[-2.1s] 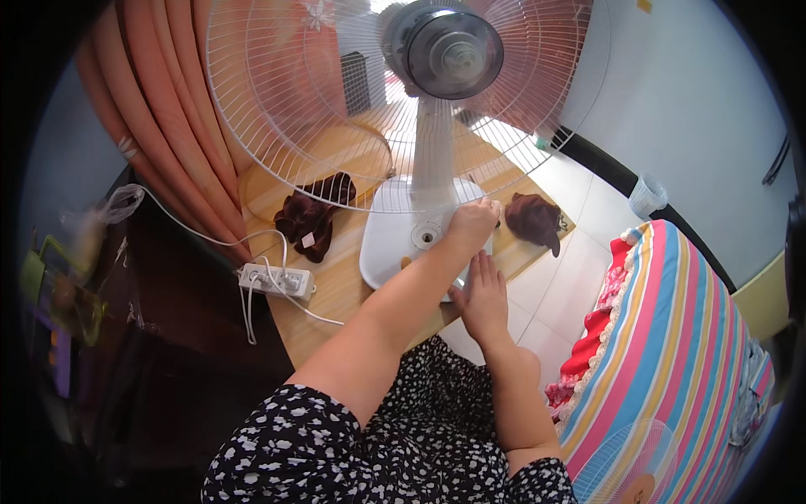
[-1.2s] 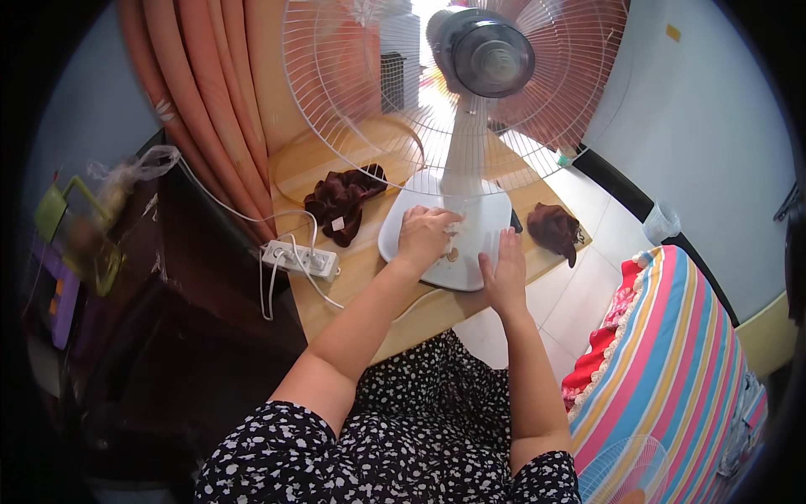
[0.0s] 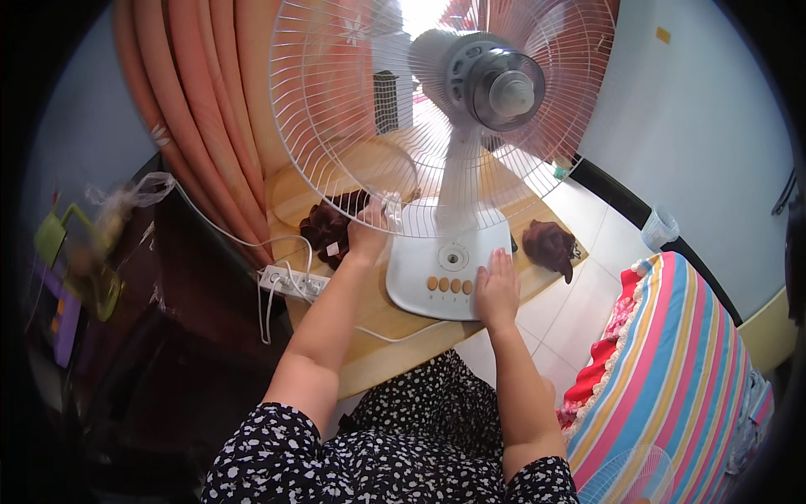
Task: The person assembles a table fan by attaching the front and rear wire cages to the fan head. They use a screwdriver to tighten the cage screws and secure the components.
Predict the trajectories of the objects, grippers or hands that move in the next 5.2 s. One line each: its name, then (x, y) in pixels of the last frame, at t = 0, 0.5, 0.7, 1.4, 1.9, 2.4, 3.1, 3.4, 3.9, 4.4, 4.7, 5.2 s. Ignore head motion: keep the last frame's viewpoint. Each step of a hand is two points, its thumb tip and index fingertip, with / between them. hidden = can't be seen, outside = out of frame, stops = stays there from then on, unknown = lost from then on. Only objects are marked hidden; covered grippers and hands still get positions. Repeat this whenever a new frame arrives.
crumpled white wipe: (392, 205) (422, 213) (407, 227) (350, 315) (323, 332) (316, 328) (305, 303) (306, 305) (304, 305) (305, 312) (308, 310) (321, 358)
white fan power cord: (297, 290) (297, 290) (297, 290) (297, 290) (323, 312) (318, 255) (330, 334) (312, 341) (321, 323) (320, 310) (316, 296) (265, 329)
white power strip: (295, 283) (295, 283) (295, 283) (295, 283) (295, 283) (295, 283) (302, 283) (300, 283) (307, 289) stops
left hand: (389, 208)/(385, 200) (416, 214)/(426, 202) (405, 236)/(412, 221) (335, 309)/(342, 300) (306, 316)/(309, 311) (298, 310)/(298, 295) (289, 291)/(282, 276) (298, 287)/(290, 273) (306, 288)/(301, 280) (311, 298)/(306, 288) (308, 293)/(307, 287) (315, 329)/(324, 321)
right hand: (483, 269)/(498, 251) (483, 271)/(499, 253) (482, 270)/(497, 252) (406, 279)/(404, 266) (351, 318)/(358, 315) (384, 264)/(376, 267) (420, 391)/(418, 386) (384, 396)/(383, 386) (343, 303)/(346, 280) (335, 303)/(335, 280) (336, 303)/(335, 280) (353, 296)/(370, 267)

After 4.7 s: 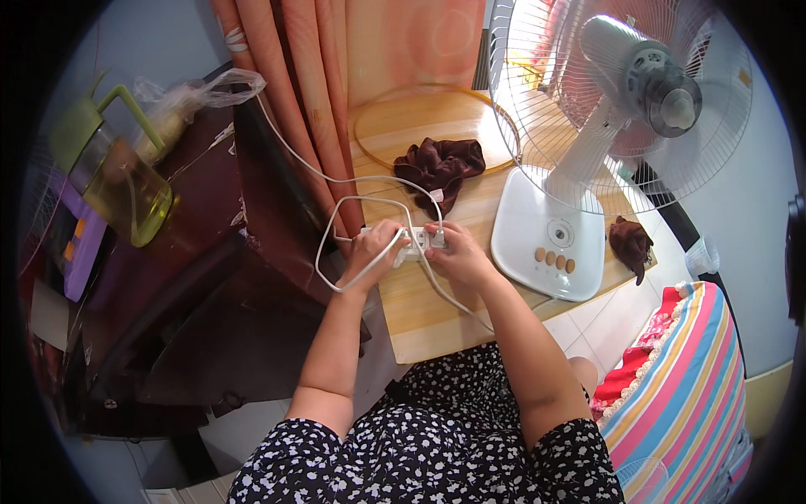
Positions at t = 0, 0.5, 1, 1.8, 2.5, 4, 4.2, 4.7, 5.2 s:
white table fan: (597, 131) (597, 131) (597, 131) (597, 131) (597, 131) (600, 134) (608, 140) (620, 166) (624, 173)
crumpled white wipe: (399, 256) (431, 315) (462, 448) (468, 337) (467, 253) (476, 259) (473, 267) (494, 217) (530, 207)
white fan power cord: (416, 242) (376, 269) (358, 342) (526, 223) (463, 214) (440, 229) stops
left hand: (404, 237)/(403, 230) (434, 282)/(441, 274) (504, 455)/(494, 436) (482, 291)/(480, 273) (466, 215)/(474, 192) (507, 241)/(501, 217) (511, 248)/(504, 223) (502, 198)/(499, 201) (537, 213)/(533, 194)
right hand: (429, 253)/(430, 228) (453, 250)/(474, 222) (456, 304)/(454, 306) (569, 296)/(568, 280) (473, 270)/(473, 262) (576, 274)/(589, 262) (575, 284)/(587, 271) (569, 310)/(592, 292) (561, 319)/(591, 298)

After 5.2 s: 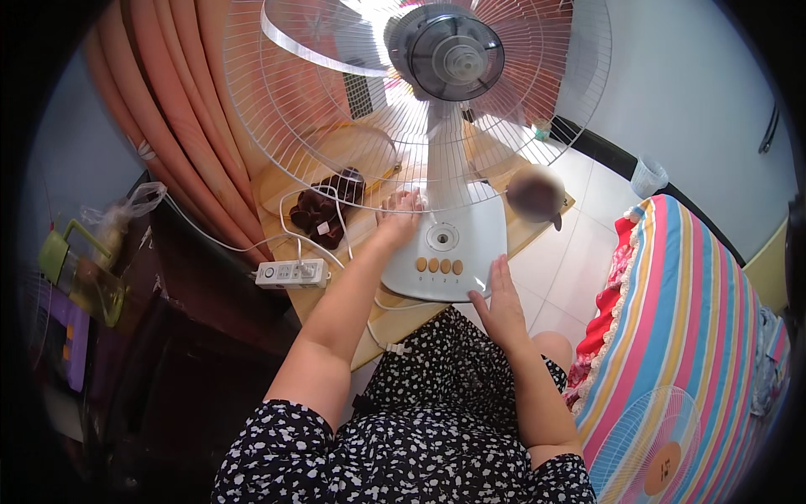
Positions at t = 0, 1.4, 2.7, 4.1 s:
crumpled white wipe: (416, 204) (508, 281) (561, 434) (542, 421)
front wire cage with orange badge: (662, 467) (662, 467) (653, 453) (655, 447)
left hand: (422, 207)/(415, 191) (517, 272)/(515, 278) (597, 431)/(588, 423) (572, 422)/(570, 397)
right hand: (474, 292)/(500, 261) (577, 360)/(597, 336) outside (680, 493)/(678, 489)

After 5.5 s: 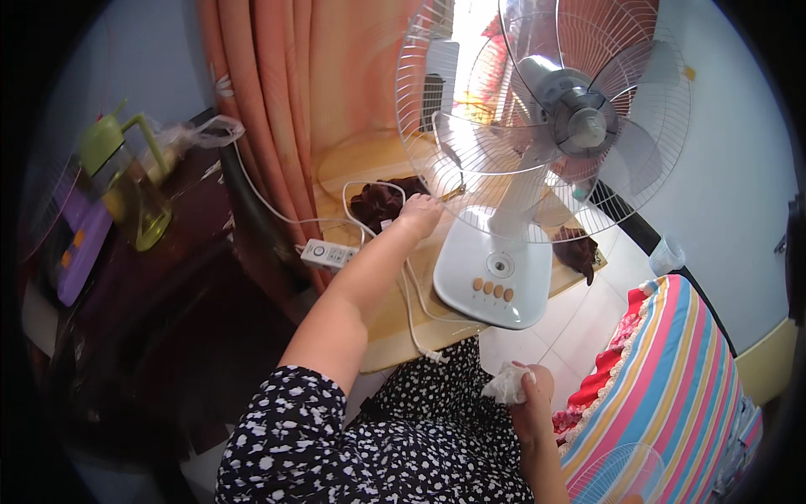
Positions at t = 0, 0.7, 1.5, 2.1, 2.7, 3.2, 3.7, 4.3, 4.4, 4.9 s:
crumpled white wipe: (506, 384) (505, 380) (436, 246) (416, 258) stops
yellow cage rim ring: (388, 170) (458, 112) (339, 102) (310, 95) (361, 104) (312, 79) (185, 62) (236, 77) (353, 131) (617, 152)
dark brown cloth with tag: (383, 203) (383, 203) (383, 203) (404, 212) (395, 179) (402, 221) stops
left hand: (433, 214)/(434, 211) (436, 154)/(438, 151) (296, 100)/(306, 92) (268, 133)/(280, 119) (317, 141)/(329, 135) (229, 165)/(245, 146) (122, 272)/(121, 242) (204, 377)/(223, 320) (295, 371)/(301, 325) (517, 363)/(545, 351)
right hand: (527, 374)/(513, 364) (527, 365)/(507, 362) (430, 251)/(448, 233) (422, 211)/(418, 218) (406, 182)/(411, 161) (432, 215)/(427, 218) (422, 212)/(412, 211) (415, 237)/(412, 217) (472, 228)/(441, 197) (719, 324)/(709, 269)

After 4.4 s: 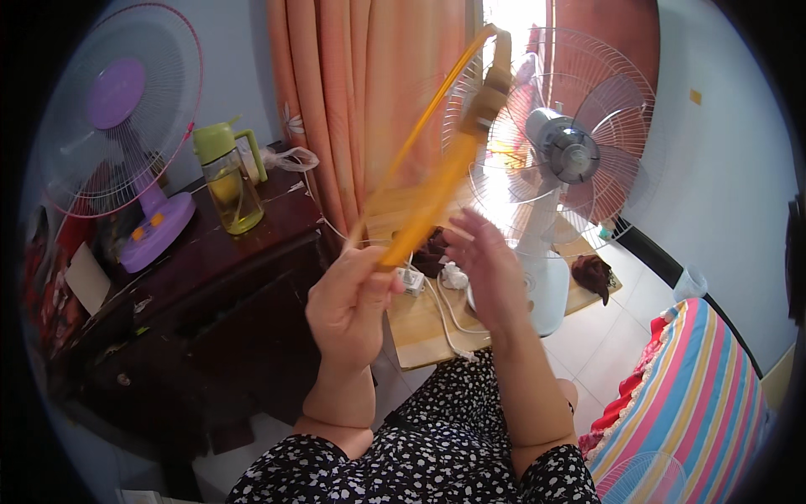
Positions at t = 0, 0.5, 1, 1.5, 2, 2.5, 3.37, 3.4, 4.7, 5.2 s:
yellow cage rim ring: (428, 151) (539, 153) (582, 162) (568, 164) (548, 152) (542, 144) (557, 149) (557, 149) (550, 146) (549, 149)
left hand: (382, 270)/(388, 250) (521, 311)/(540, 300) (500, 279)/(510, 275) (461, 231)/(435, 190) (454, 225)/(435, 197) (454, 222)/(435, 197) (464, 197)/(454, 178) (464, 195)/(453, 176) (439, 173)/(433, 160) (443, 181)/(434, 167)
right hand: (489, 226)/(469, 211) (687, 278)/(670, 239) (693, 305)/(682, 291) (657, 284)/(645, 276) (645, 262)/(633, 250) (634, 246)/(630, 234) (665, 197)/(661, 191) (663, 196)/(660, 189) (661, 197)/(657, 192) (655, 201)/(653, 195)

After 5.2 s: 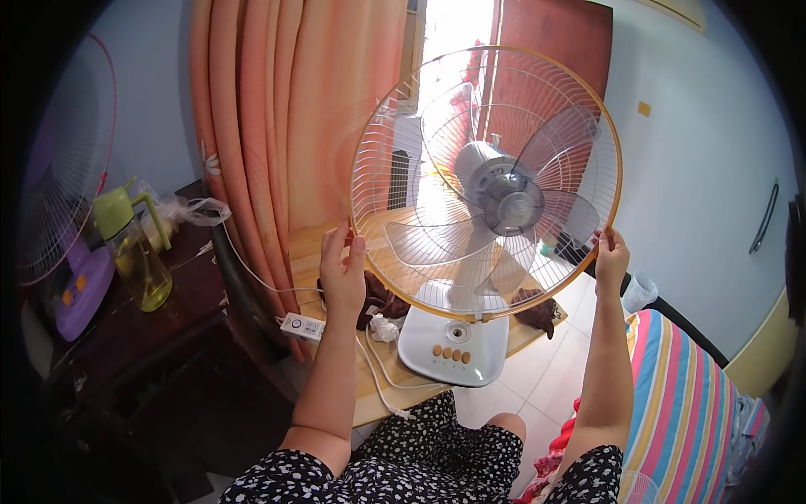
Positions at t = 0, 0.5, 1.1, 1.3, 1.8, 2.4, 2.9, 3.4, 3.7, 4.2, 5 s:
white table fan: (481, 247) (481, 247) (481, 247) (481, 247) (481, 247) (481, 247) (481, 247) (479, 248) (482, 245) (497, 247) (499, 251)
yellow cage rim ring: (485, 181) (491, 185) (485, 203) (485, 203) (484, 205) (487, 211) (485, 205) (495, 205) (495, 205) (495, 205) (512, 212)
left hand: (361, 238)/(351, 221) (366, 247)/(357, 228) (375, 261)/(367, 243) (378, 262)/(369, 245) (380, 262)/(372, 245) (407, 288)/(399, 270) (419, 310)/(405, 287) (438, 360)/(415, 321) (434, 363)/(418, 321) (434, 359)/(430, 317) (449, 296)/(447, 290)
right hand: (604, 233)/(602, 227) (598, 235)/(597, 229) (591, 249)/(589, 243) (591, 249)/(588, 247) (589, 246)/(586, 243) (513, 297)/(509, 294) (514, 299)/(509, 294) (510, 330)/(508, 322) (507, 335)/(502, 331) (508, 343)/(512, 341) (517, 314)/(518, 309)

